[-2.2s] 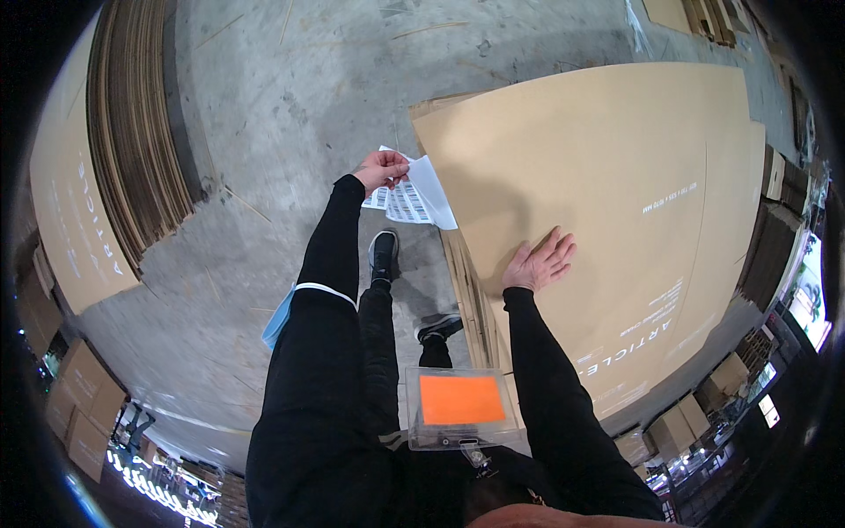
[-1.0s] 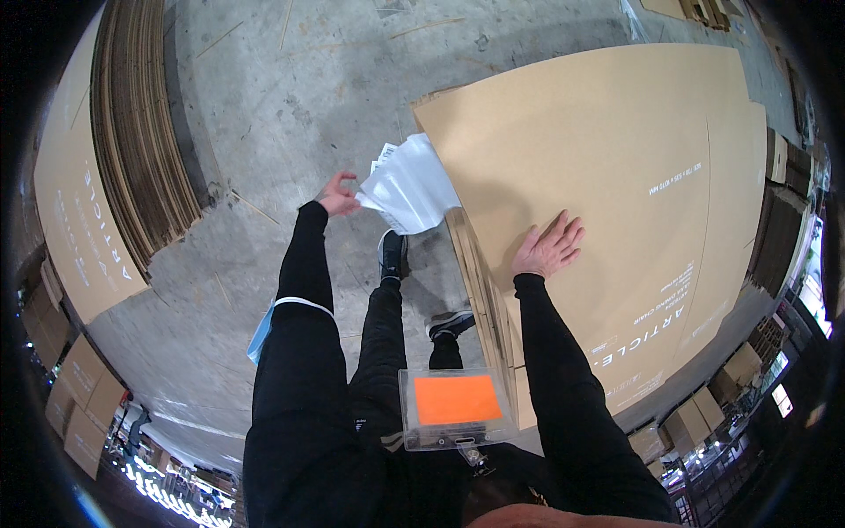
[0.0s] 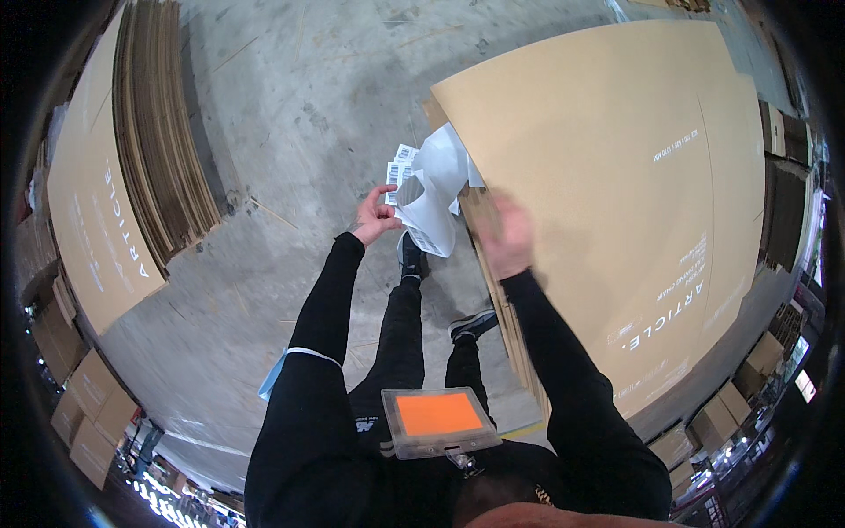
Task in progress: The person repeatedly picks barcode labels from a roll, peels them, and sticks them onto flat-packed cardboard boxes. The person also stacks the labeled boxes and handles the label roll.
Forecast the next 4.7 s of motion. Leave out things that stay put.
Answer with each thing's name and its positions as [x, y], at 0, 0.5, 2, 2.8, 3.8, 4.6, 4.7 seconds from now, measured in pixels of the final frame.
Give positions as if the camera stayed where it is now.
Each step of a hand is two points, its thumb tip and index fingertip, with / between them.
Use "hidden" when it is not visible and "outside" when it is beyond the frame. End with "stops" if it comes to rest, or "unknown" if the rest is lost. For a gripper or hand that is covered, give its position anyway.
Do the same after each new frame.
white strip of label backing paper: [436, 191] [437, 190] [475, 287] stops
white barcode label: hidden [391, 240] [619, 445] [657, 486] [707, 520] [718, 513] [721, 512]
left hand: [401, 223]/[397, 186] [367, 256]/[364, 216] [617, 440]/[619, 432] [684, 496]/[694, 485] [720, 513]/[723, 514] [724, 510]/[729, 507] [723, 511]/[729, 509]
right hand: [476, 224]/[493, 193] [451, 189]/[462, 192] [614, 452]/[624, 456] [669, 488]/[665, 478] [651, 463]/[647, 452] [652, 463]/[650, 460] [653, 465]/[651, 463]

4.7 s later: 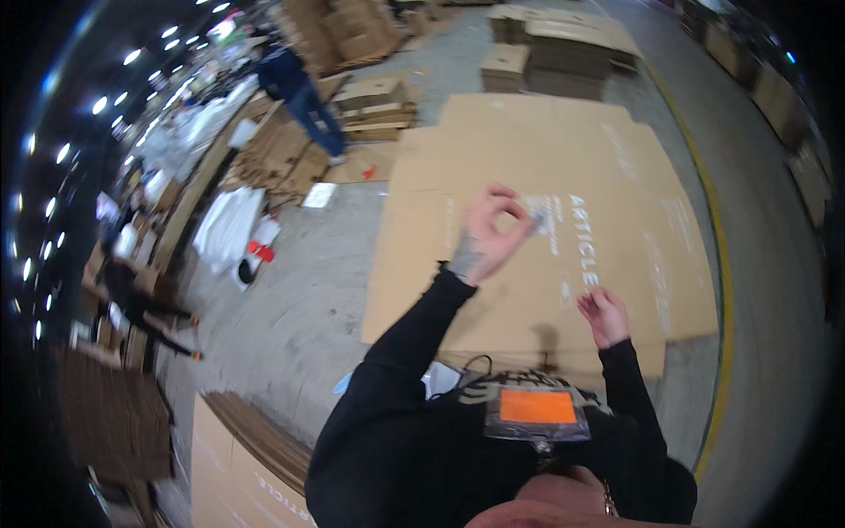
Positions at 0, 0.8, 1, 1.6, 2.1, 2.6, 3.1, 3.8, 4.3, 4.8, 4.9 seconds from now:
white barcode label: [540, 220] [576, 254] [568, 251] [608, 294] [675, 314] [678, 301] [694, 283] stops
left hand: [529, 223]/[520, 220] [548, 236]/[540, 233] [534, 229]/[528, 228] [585, 259]/[579, 255] [666, 291]/[661, 289] [669, 274]/[663, 272] [686, 262]/[680, 258] [682, 270]/[677, 267] stops
right hand: [596, 289]/[591, 292] [593, 265]/[588, 268] [589, 268]/[587, 270] [617, 317]/[613, 319] [673, 338]/[667, 342] [678, 323]/[673, 327] [692, 304]/[688, 308] stops

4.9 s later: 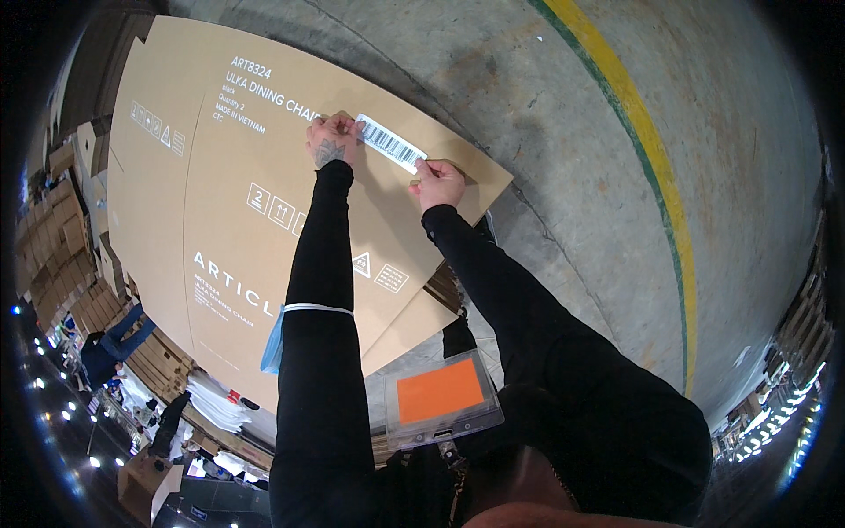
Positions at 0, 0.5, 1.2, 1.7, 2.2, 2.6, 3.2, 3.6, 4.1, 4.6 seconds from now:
left hand: [362, 124]/[349, 124] [363, 124]/[349, 125] [363, 124]/[348, 125] [361, 121]/[305, 108] [404, 135]/[368, 102] [439, 157]/[392, 131] [446, 330]/[439, 323] [440, 414]/[437, 412] [458, 460]/[470, 459] [407, 434]/[409, 433]
right hand: [418, 158]/[420, 165] [415, 157]/[420, 166] [419, 160]/[425, 173] [436, 143]/[473, 103] [438, 134]/[466, 111] [442, 125]/[461, 110] [485, 153]/[498, 134] [501, 268]/[512, 248] [386, 398]/[382, 383] [361, 398]/[361, 384]

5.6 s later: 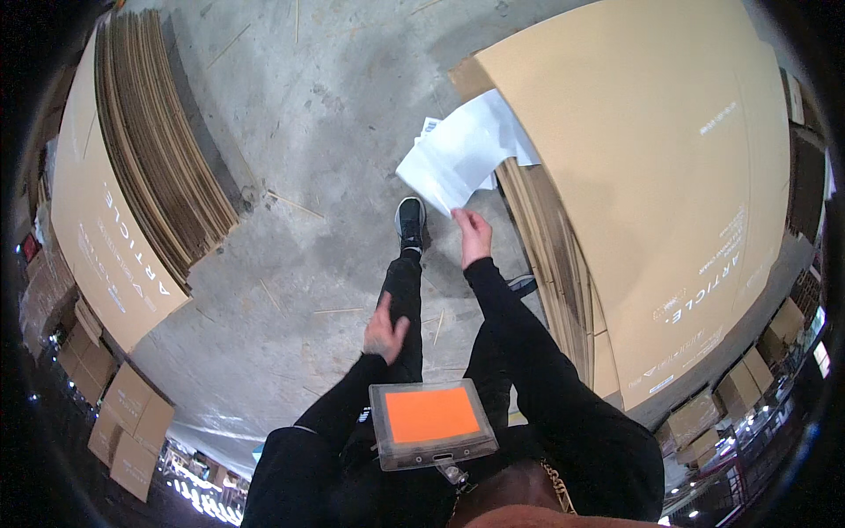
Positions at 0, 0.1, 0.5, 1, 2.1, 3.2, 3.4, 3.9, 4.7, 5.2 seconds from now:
white strip of label backing paper: [459, 152] [462, 160] [480, 190] [467, 205] [495, 183] [486, 191] [480, 190] [454, 190] [496, 212] [496, 212]
white barcode label: hidden hidden hidden [472, 275] hidden [497, 352] [498, 370] [486, 421] [663, 440] [671, 447]
left hand: [409, 320]/[386, 293] [387, 273]/[363, 253] [424, 200]/[435, 215] [431, 219]/[439, 219] [489, 269]/[472, 270] [478, 267]/[469, 266] [469, 243]/[457, 244] [442, 221]/[422, 215] [667, 432]/[676, 431] [674, 444]/[679, 444]
right hand: [454, 211]/[453, 210] [466, 227]/[470, 225] [529, 230]/[541, 225] [552, 246]/[545, 228] [493, 340]/[498, 332] [486, 373]/[495, 364] [495, 401]/[502, 391] [478, 450]/[486, 445] [664, 449]/[661, 437] [673, 453]/[671, 442]

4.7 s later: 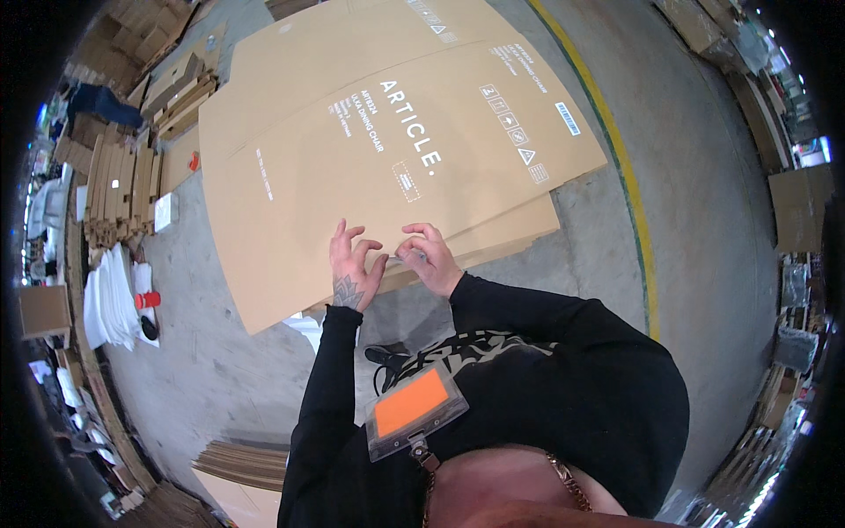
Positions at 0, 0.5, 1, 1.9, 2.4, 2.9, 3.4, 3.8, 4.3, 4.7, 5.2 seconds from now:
white barcode label: [393, 257] [448, 213] [417, 194] [396, 189] [407, 182] stops
left hand: [381, 259]/[376, 250] [423, 220]/[420, 216] [380, 191]/[375, 189] [371, 175]/[365, 173] [392, 171]/[385, 167] [393, 171]/[387, 167] [394, 171]/[388, 168] [395, 171]/[389, 167] [400, 173]/[393, 148] [423, 242]/[426, 209] [408, 178]/[396, 152]
right hand: [399, 256]/[402, 253] [442, 213]/[440, 213] [444, 197]/[449, 197] [415, 212]/[416, 214] [416, 202]/[415, 208] [414, 204]/[412, 209] [414, 203]/[413, 209] [415, 202]/[414, 209] [421, 205]/[418, 214] [454, 214]/[467, 204] [448, 218]/[465, 203]

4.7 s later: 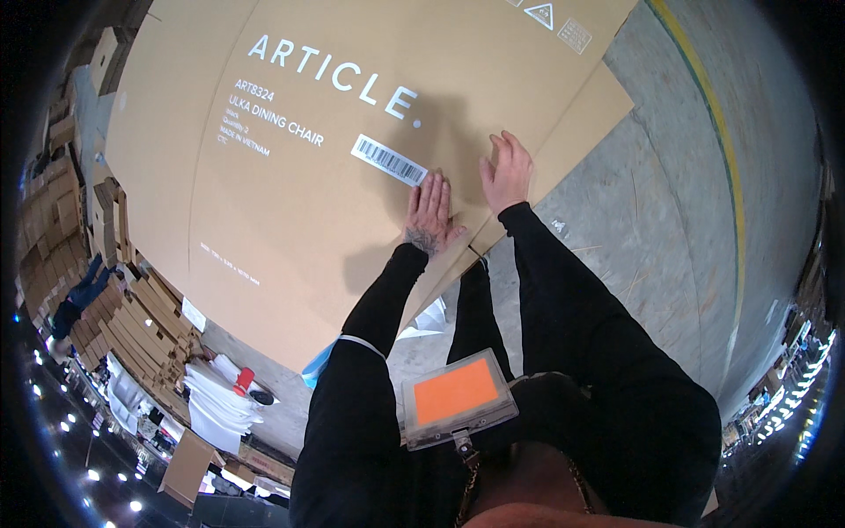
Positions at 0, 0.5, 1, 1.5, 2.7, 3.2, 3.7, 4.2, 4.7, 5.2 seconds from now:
flattened cardboard box: [264, 92] [264, 92] [264, 92] [292, 97] hidden hidden [114, 288] [378, 474] [482, 484] [526, 501]
left hand: [463, 220]/[439, 174] [384, 145]/[341, 125] [491, 303]/[460, 262] [454, 285]/[419, 260] unknown
right hand: [483, 160]/[494, 137] [478, 171]/[491, 137] [503, 145]/[513, 154] [502, 144]/[501, 147] [614, 213]/[591, 215] [473, 213]/[465, 230] [383, 254]/[386, 298] [449, 405]/[463, 407] [571, 420]/[578, 415] [562, 445]/[568, 441]

